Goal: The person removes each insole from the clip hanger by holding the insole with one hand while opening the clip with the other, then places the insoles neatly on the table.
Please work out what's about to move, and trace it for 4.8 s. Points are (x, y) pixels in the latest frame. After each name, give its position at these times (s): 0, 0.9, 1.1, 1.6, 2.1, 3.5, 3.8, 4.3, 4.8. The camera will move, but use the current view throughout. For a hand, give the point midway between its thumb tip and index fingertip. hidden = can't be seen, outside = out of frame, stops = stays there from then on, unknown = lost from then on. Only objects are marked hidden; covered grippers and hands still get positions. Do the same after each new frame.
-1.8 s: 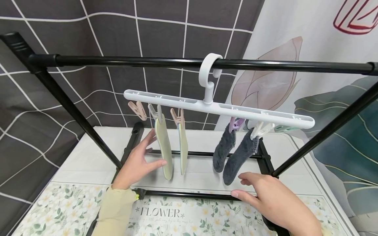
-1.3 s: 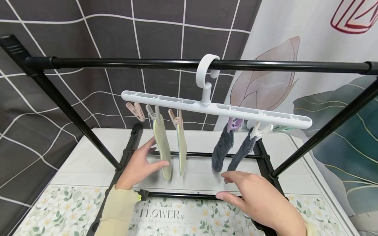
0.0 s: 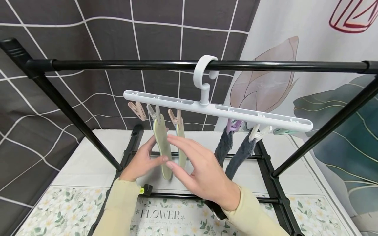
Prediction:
blue and pale green insole: (162, 146) (162, 144) (162, 142) (160, 138) (159, 138) (157, 138) (157, 138) hidden hidden
left hand: (169, 143) (170, 142) (171, 146) (169, 147) (168, 152) (170, 154) stops
right hand: (170, 151) (162, 137) (159, 136) (161, 128) (154, 126) (151, 126) stops

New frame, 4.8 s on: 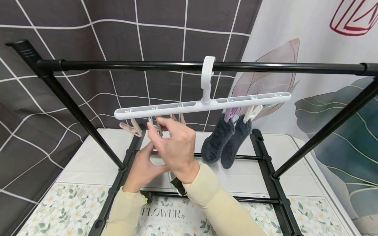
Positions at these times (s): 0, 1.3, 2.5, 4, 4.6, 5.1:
blue and pale green insole: hidden (161, 161) (151, 165) (152, 191) (158, 200) (162, 210)
white clip hanger: (206, 105) (207, 106) (212, 105) (217, 106) (219, 106) (221, 106)
left hand: (171, 154) (169, 160) (157, 163) (159, 189) (166, 202) (172, 210)
right hand: (154, 122) (155, 120) (159, 117) (162, 116) stops

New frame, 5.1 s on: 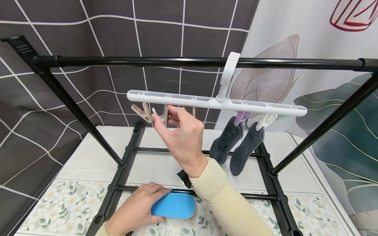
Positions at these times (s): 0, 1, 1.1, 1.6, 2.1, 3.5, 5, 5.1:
blue and pale green insole: (161, 206) (156, 211) (156, 211) (155, 212) stops
blue and pale green insole: hidden hidden hidden hidden hidden (193, 169) (190, 155) (189, 155)
left hand: (171, 207) (168, 213) (168, 213) (167, 213) (171, 214) (178, 187) (199, 152) (198, 152)
right hand: (162, 112) (162, 112) (162, 112) (162, 112) (161, 111) (184, 120) (188, 115) (188, 115)

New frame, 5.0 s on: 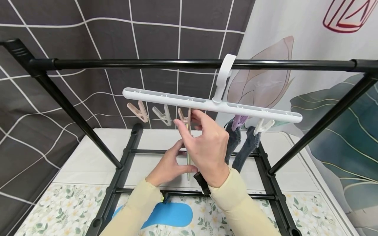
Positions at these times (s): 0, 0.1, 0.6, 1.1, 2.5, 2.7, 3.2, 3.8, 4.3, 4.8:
blue and pale green insole: (188, 156) (187, 156) (186, 155) (183, 155) (181, 148) stops
left hand: (197, 152) (196, 153) (192, 153) (190, 152) (186, 150) stops

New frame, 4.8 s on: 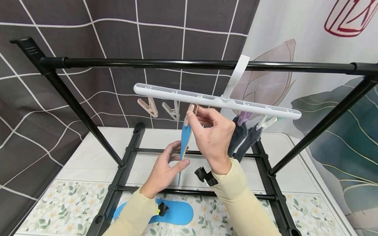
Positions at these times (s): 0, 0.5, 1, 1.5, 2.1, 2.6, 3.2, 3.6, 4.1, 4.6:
blue and pale green insole: (184, 148) (183, 151) (181, 153) (179, 154) (171, 157) (167, 162) (163, 173) (160, 183) (160, 199) (159, 212)
white clip hanger: (220, 102) (221, 101) (223, 101) (224, 102) (225, 101) (226, 102) stops
left hand: (188, 150) (187, 153) (185, 153) (182, 154) (175, 158) (171, 163) (167, 173) (163, 185) (163, 201) (162, 213)

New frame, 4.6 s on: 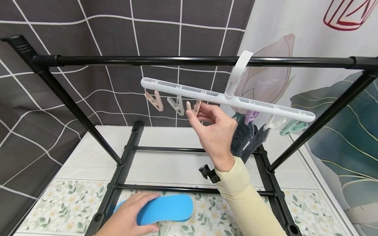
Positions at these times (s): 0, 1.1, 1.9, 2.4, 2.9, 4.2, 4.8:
blue and pale green insole: (120, 207) (120, 207) (120, 207) (120, 207) (154, 202) (155, 202) (160, 202)
blue and pale green insole: (158, 210) (161, 229) (160, 232) stops
left hand: (161, 211) (161, 234) outside outside outside (153, 222) (167, 192)
right hand: (195, 108) (196, 108) (196, 108) (197, 108) (197, 108) (203, 110) (238, 114)

